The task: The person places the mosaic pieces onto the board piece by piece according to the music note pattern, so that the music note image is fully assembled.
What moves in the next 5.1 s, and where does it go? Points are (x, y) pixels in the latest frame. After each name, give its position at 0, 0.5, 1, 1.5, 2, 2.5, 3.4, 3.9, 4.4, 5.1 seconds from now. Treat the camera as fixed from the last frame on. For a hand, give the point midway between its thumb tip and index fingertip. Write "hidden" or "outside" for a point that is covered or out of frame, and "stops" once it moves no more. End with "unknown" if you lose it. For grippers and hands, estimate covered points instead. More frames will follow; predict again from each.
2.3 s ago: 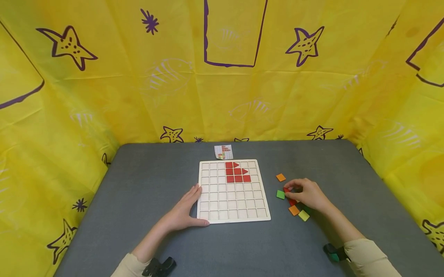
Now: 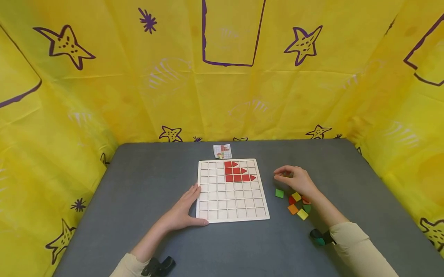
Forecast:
orange square tile: (280, 176) (280, 176) (279, 177) (270, 177) (240, 186) (230, 186) stops
light green square tile: (280, 193) (280, 193) (280, 193) (280, 193) (280, 193) (280, 193) (280, 193) (280, 193) (279, 193) (249, 194)
right hand: (273, 177) (283, 180) (278, 179) (269, 180) (239, 188) (228, 189) (245, 185) (277, 192) (278, 196) (248, 197)

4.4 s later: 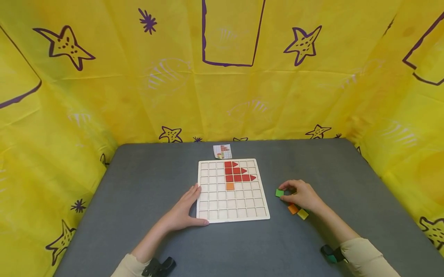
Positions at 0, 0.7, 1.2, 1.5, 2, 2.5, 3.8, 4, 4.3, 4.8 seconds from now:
light green square tile: (280, 193) (249, 193) (233, 195) stops
orange square tile: (293, 209) (293, 209) (293, 209) (293, 209) (293, 209) (293, 209) (290, 208) (290, 208) (285, 207) (255, 203)
right hand: (279, 196) (248, 197) (232, 198) (230, 198) (233, 195) (265, 195) (290, 212) (290, 212) (285, 211) (253, 205)

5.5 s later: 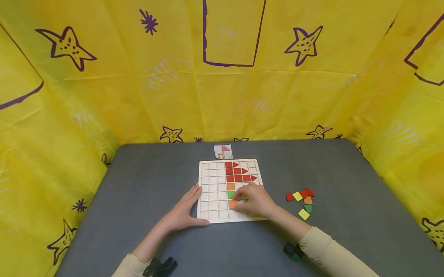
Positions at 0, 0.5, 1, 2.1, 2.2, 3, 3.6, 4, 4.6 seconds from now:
red quarter-circle tile: (304, 194) (304, 194) (304, 194) (304, 194) (304, 194) (260, 202) (235, 211) stops
right hand: (231, 207) (231, 207) (244, 202) (301, 196) (301, 196) (255, 205) (230, 215) (232, 215) (227, 217)

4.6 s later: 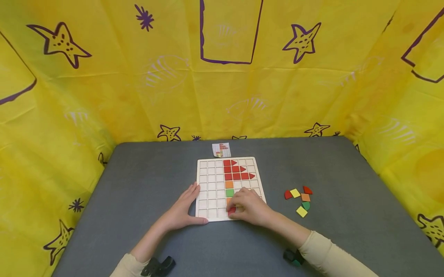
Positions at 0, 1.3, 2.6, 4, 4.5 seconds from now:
yellow square tile: (295, 193) (295, 193) (283, 188) (221, 203) (221, 203)
right hand: (226, 216) (278, 199) (284, 192) (220, 207) (222, 206)

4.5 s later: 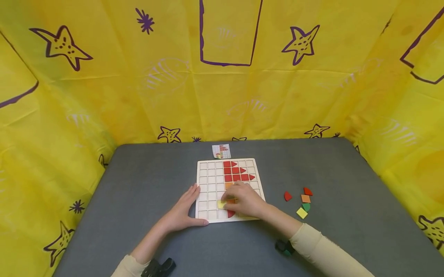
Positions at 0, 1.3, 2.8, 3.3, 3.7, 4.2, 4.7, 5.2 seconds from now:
yellow square tile: (302, 213) (302, 212) (249, 202) (224, 213) stops
right hand: (221, 207) (299, 215) (248, 204) (222, 215) (220, 217) (232, 207) (268, 198) (295, 200)

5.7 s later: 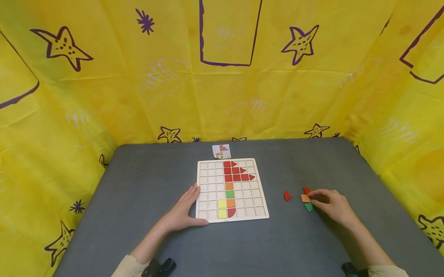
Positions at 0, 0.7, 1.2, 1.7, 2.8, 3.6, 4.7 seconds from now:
pale orange square tile: (305, 199) (304, 198) (272, 194) (230, 201) (213, 205) stops
green quarter-circle tile: (309, 207) (309, 207) (309, 207) (309, 207) (309, 207) hidden (293, 206)
right hand: (308, 200) (303, 200) (270, 197) (228, 204) (223, 202) (295, 204) (296, 210)

